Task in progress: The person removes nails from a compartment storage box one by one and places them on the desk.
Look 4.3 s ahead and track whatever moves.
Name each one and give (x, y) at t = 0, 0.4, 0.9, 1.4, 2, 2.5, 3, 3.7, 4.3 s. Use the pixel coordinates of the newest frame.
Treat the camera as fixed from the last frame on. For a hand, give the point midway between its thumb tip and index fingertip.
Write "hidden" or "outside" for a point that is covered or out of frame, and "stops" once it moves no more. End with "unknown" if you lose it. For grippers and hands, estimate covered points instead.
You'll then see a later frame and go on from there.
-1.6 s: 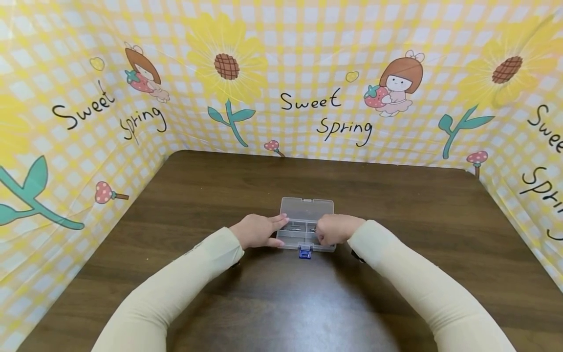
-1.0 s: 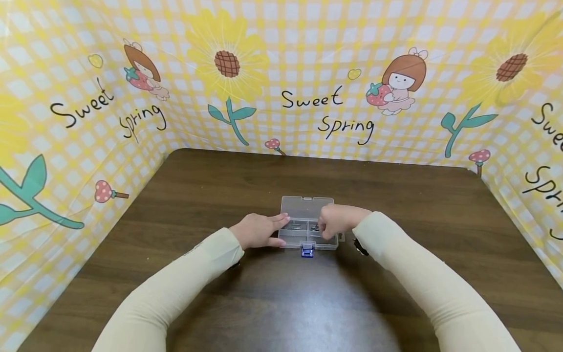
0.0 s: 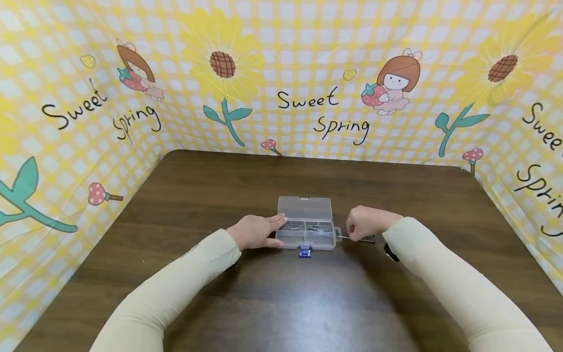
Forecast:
silver metal nail: (344, 238) (358, 238) (360, 240) (359, 246) stops
right hand: (347, 234) (363, 234) (364, 237) (363, 243) (361, 244) (349, 239) (322, 227) (318, 221) (317, 226)

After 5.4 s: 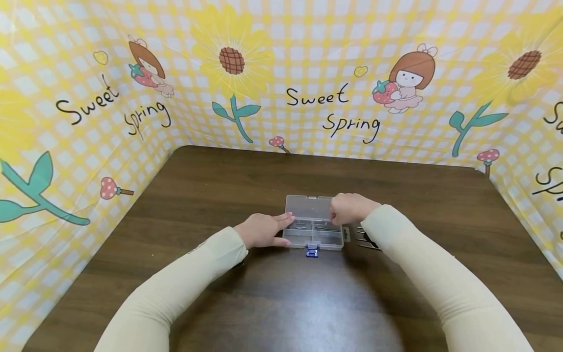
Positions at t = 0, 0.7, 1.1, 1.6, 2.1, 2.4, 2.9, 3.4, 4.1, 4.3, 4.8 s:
right hand: (329, 219) (358, 221) (377, 227) (391, 231) (395, 225) (392, 225) (393, 226) (391, 228) (365, 223) (353, 221) (324, 221)

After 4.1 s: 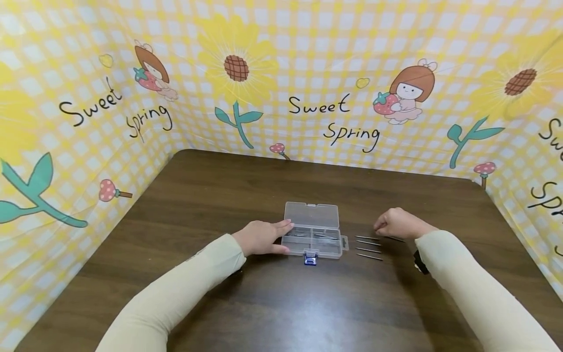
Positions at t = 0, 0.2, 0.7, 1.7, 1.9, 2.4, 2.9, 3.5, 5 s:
right hand: (364, 231) (352, 229) (324, 228) (323, 236) (324, 233) (321, 232) (323, 231) (331, 230) (389, 240)

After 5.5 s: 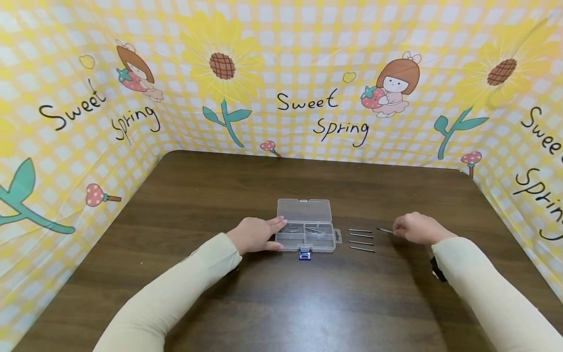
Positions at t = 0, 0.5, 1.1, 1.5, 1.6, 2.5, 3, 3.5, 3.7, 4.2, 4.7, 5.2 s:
right hand: (384, 233) (382, 237) (381, 238) (381, 238) (380, 237) (353, 227) (321, 224) (308, 225) stops

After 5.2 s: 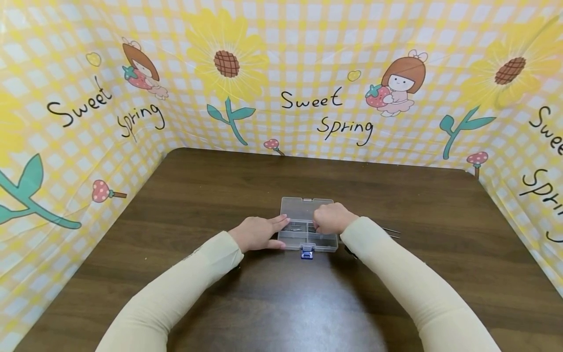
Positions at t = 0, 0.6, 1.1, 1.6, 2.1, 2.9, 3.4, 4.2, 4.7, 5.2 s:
silver metal nail: hidden hidden hidden (318, 227) (320, 227) hidden hidden hidden (390, 241) (387, 240)
right hand: (312, 227) (312, 225) (313, 224) (316, 228) (321, 226) (332, 227) (350, 229) (385, 239) (384, 242) (381, 243)

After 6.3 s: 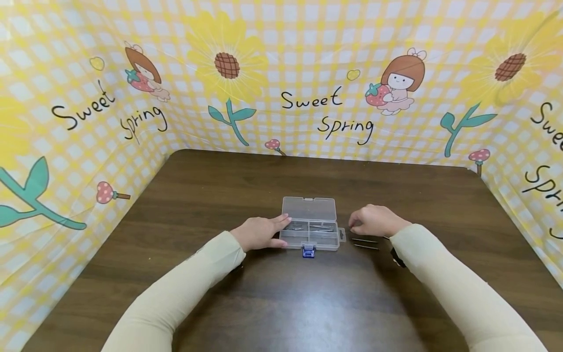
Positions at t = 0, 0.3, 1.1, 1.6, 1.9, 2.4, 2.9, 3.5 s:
right hand: (341, 228) (324, 226) (313, 230) (316, 230) (315, 229) stops

